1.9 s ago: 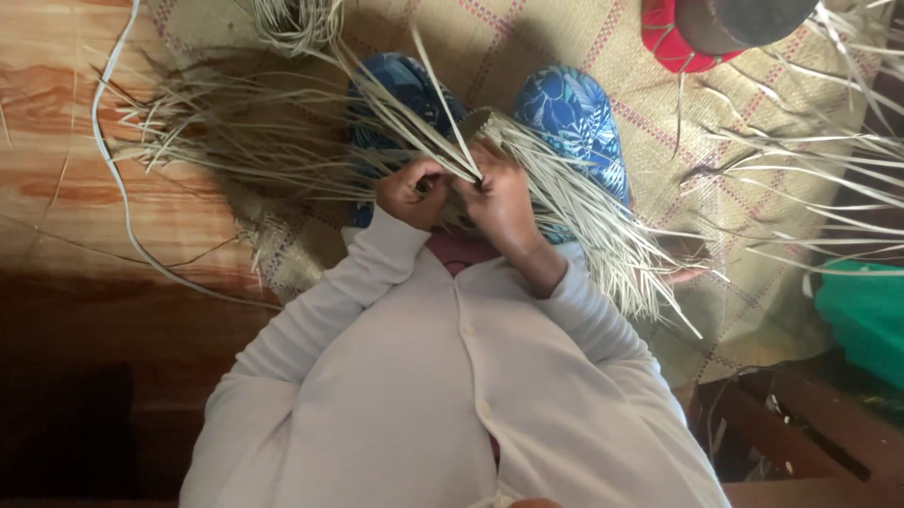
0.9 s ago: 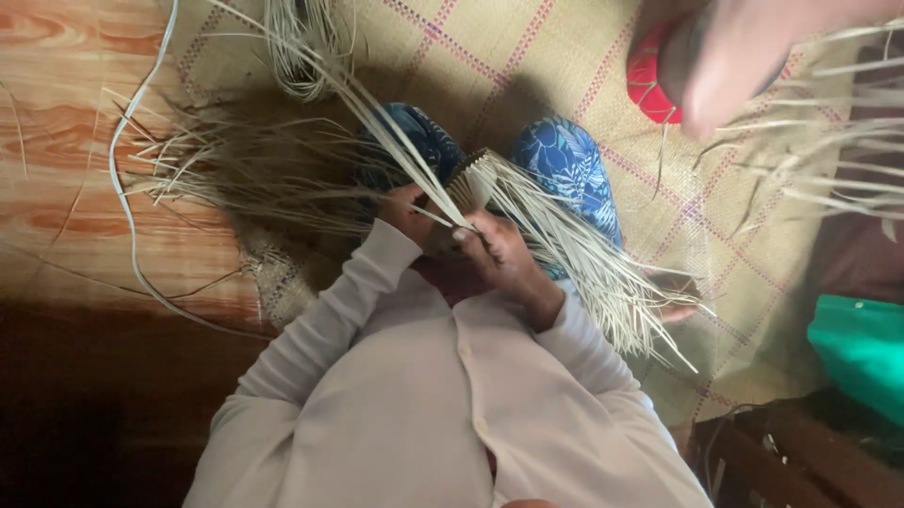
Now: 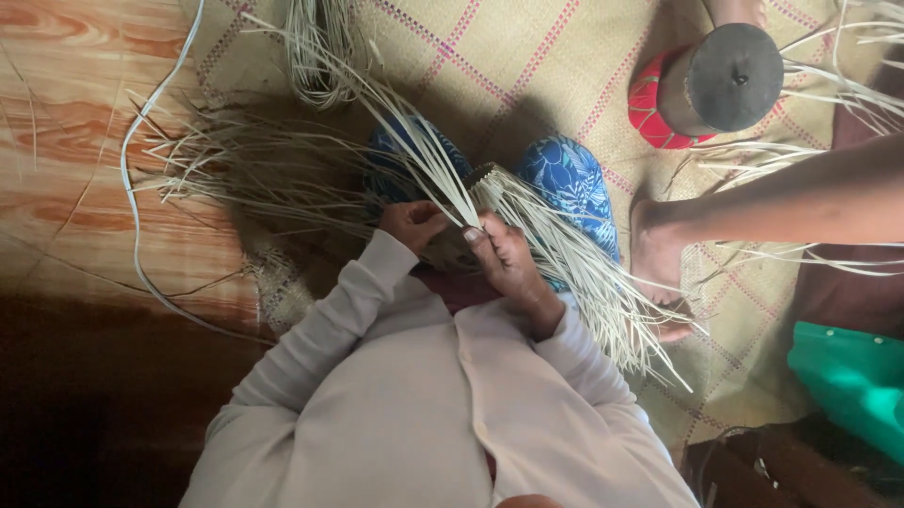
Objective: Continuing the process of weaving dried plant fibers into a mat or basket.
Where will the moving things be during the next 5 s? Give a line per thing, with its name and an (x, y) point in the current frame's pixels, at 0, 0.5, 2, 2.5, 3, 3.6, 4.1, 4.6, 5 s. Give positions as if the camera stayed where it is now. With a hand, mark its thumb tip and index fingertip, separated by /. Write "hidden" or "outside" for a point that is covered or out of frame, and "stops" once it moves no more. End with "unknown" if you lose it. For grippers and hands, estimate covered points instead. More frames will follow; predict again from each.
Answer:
partly woven straw basket with long loose fibers: (483, 209) (484, 210) (473, 209) (470, 202) (465, 212) (467, 204) (474, 198) stops
left hand: (445, 219)/(445, 221) (455, 214)/(458, 215) (446, 212)/(446, 204) (446, 208)/(444, 209) (441, 206)/(452, 212) (441, 210)/(448, 213) (449, 202)/(424, 230) (442, 206)/(434, 217) (446, 208)/(450, 211)
right hand: (468, 229)/(464, 234) (461, 220)/(466, 210) (453, 239)/(460, 250) (460, 218)/(462, 231) (447, 209)/(452, 203) (447, 218)/(454, 221) (456, 230)/(457, 227) (455, 226)/(456, 226) (452, 208)/(461, 195)

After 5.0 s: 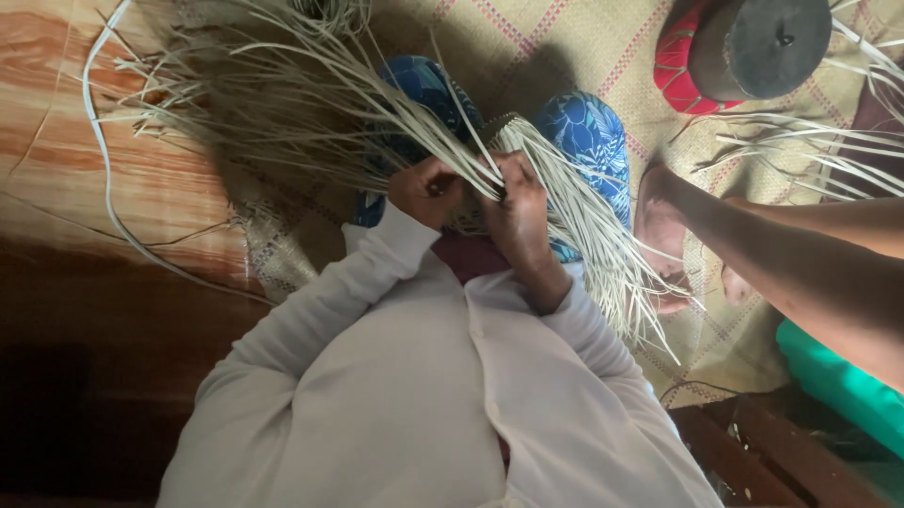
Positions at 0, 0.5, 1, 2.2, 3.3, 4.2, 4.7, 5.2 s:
partly woven straw basket with long loose fibers: (490, 169) (486, 172) (486, 165) (478, 170) (482, 162) (474, 161) (477, 164) (479, 168)
left hand: (456, 174)/(460, 178) (460, 178)/(458, 184) (458, 158)/(457, 164) (460, 174)/(457, 172) (456, 166)/(459, 161) (439, 156)/(450, 147) (457, 159)/(454, 147) (466, 164)/(465, 155)
right hand: (466, 176)/(479, 163) (466, 198)/(469, 188) (467, 211)/(470, 207) (469, 166)/(467, 166) (459, 161)/(482, 179) (496, 149)/(487, 163) (481, 146)/(473, 137) (471, 136)/(466, 132)

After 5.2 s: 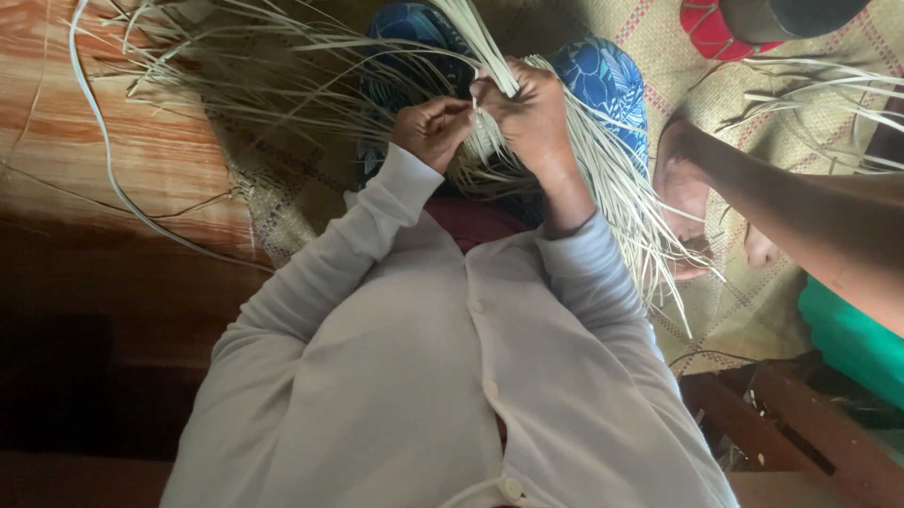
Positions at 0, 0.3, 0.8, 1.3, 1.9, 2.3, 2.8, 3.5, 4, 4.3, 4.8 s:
partly woven straw basket with long loose fibers: (489, 127) (485, 125) (496, 114) (523, 126) (531, 126) (543, 153) (545, 174) (443, 106) (475, 108) stops
left hand: (475, 122)/(474, 112) (464, 112)/(467, 106) (460, 118)/(455, 109) (491, 128)/(493, 127) (505, 123)/(503, 125) (496, 199)/(527, 115) (436, 150)/(453, 140) (378, 75)/(352, 15) (457, 87)/(457, 98) (437, 85)/(452, 79) (448, 95)/(425, 121)
right hand: (479, 90)/(473, 86) (482, 102)/(473, 95) (491, 142)/(501, 137) (655, 180)/(651, 181) (603, 185)/(617, 138) (589, 230)/(610, 204) (627, 272)/(621, 275) (542, 189)/(534, 183) (467, 157)/(479, 119) (470, 139)/(476, 138) (462, 147)/(466, 132)

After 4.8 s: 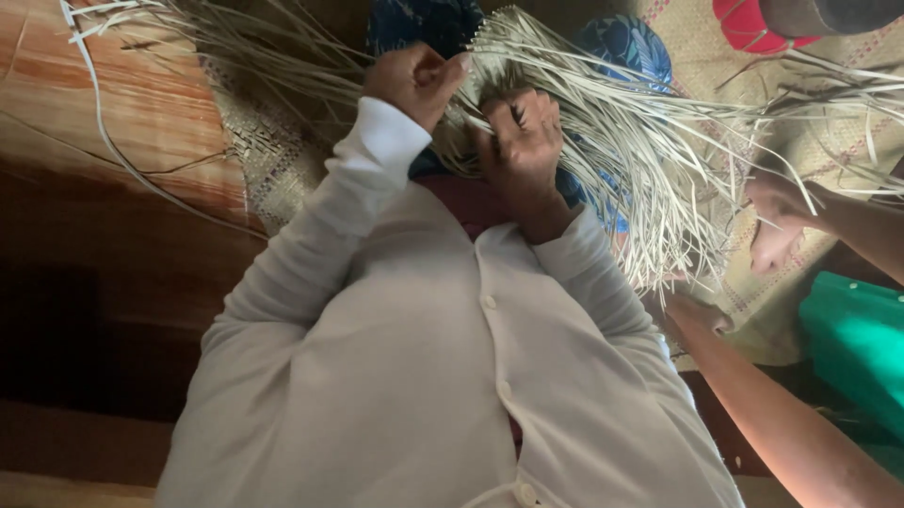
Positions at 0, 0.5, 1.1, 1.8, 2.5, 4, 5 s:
partly woven straw basket with long loose fibers: (494, 78) (489, 84) (486, 87) (497, 81) (484, 89) stops
left hand: (465, 64)/(437, 91) (466, 59)/(454, 80) (463, 76)/(469, 48) (475, 68)/(473, 67) (471, 59)/(469, 73) (456, 79)/(462, 73) (450, 76)/(454, 65)
right hand: (476, 122)/(483, 106) (511, 56)/(508, 27) (467, 33)/(463, 22) (495, 10)/outside (500, 110)/(495, 121) (490, 84)/(481, 80) (533, 55)/(509, 78)

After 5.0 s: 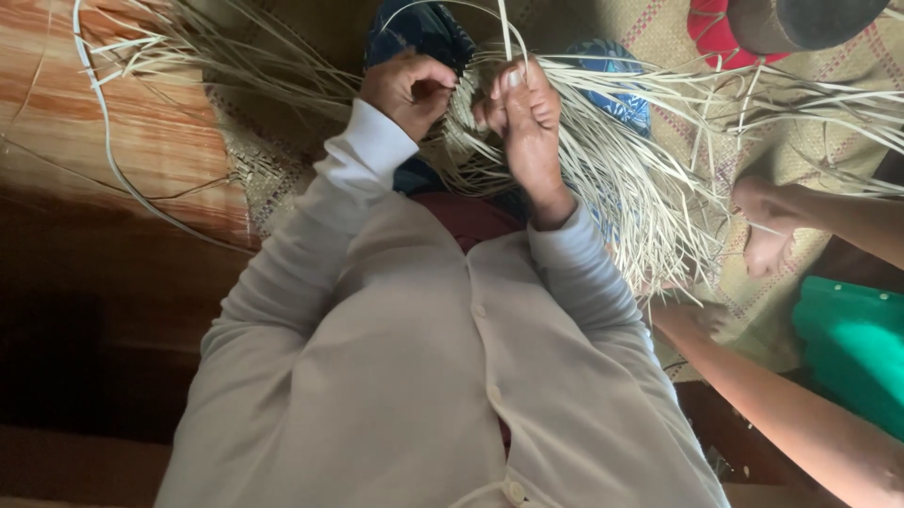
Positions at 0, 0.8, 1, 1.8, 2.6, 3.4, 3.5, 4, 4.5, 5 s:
left hand: (443, 94)/(447, 85) (457, 103)/(457, 92) (445, 87)/(450, 90) (436, 101)/(444, 86) (451, 101)/(448, 90) (455, 75)/(450, 91) (452, 73)/(452, 88) (442, 95)/(442, 87) (451, 108)/(451, 100) (447, 104)/(445, 88)
right hand: (518, 73)/(497, 94) (472, 90)/(470, 82) (476, 100)/(471, 92) (497, 93)/(491, 89) (483, 86)/(478, 70) (507, 86)/(498, 102) (511, 79)/(500, 93) (516, 74)/(500, 91) (512, 77)/(496, 90) (509, 77)/(494, 90)

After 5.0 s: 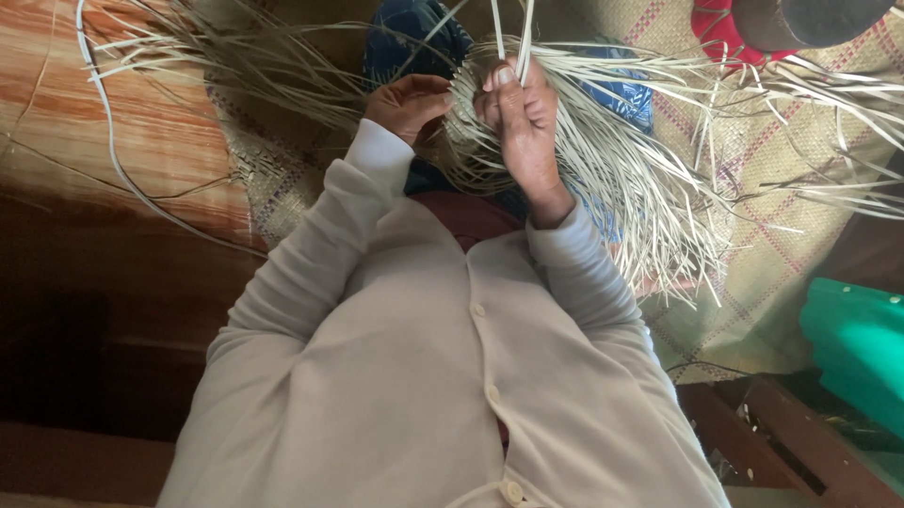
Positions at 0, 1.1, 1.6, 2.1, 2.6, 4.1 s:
left hand: (445, 103)/(443, 87) (322, 34)/(303, 29) (380, 76)/(383, 55) (428, 85)/(437, 84) (437, 99)/(438, 82) (440, 63)/(438, 59)
right hand: (504, 74)/(490, 87) (507, 70)/(492, 86) (507, 68)/(491, 84) (506, 70)/(491, 85) (500, 69)/(486, 83) (502, 73)/(495, 52)

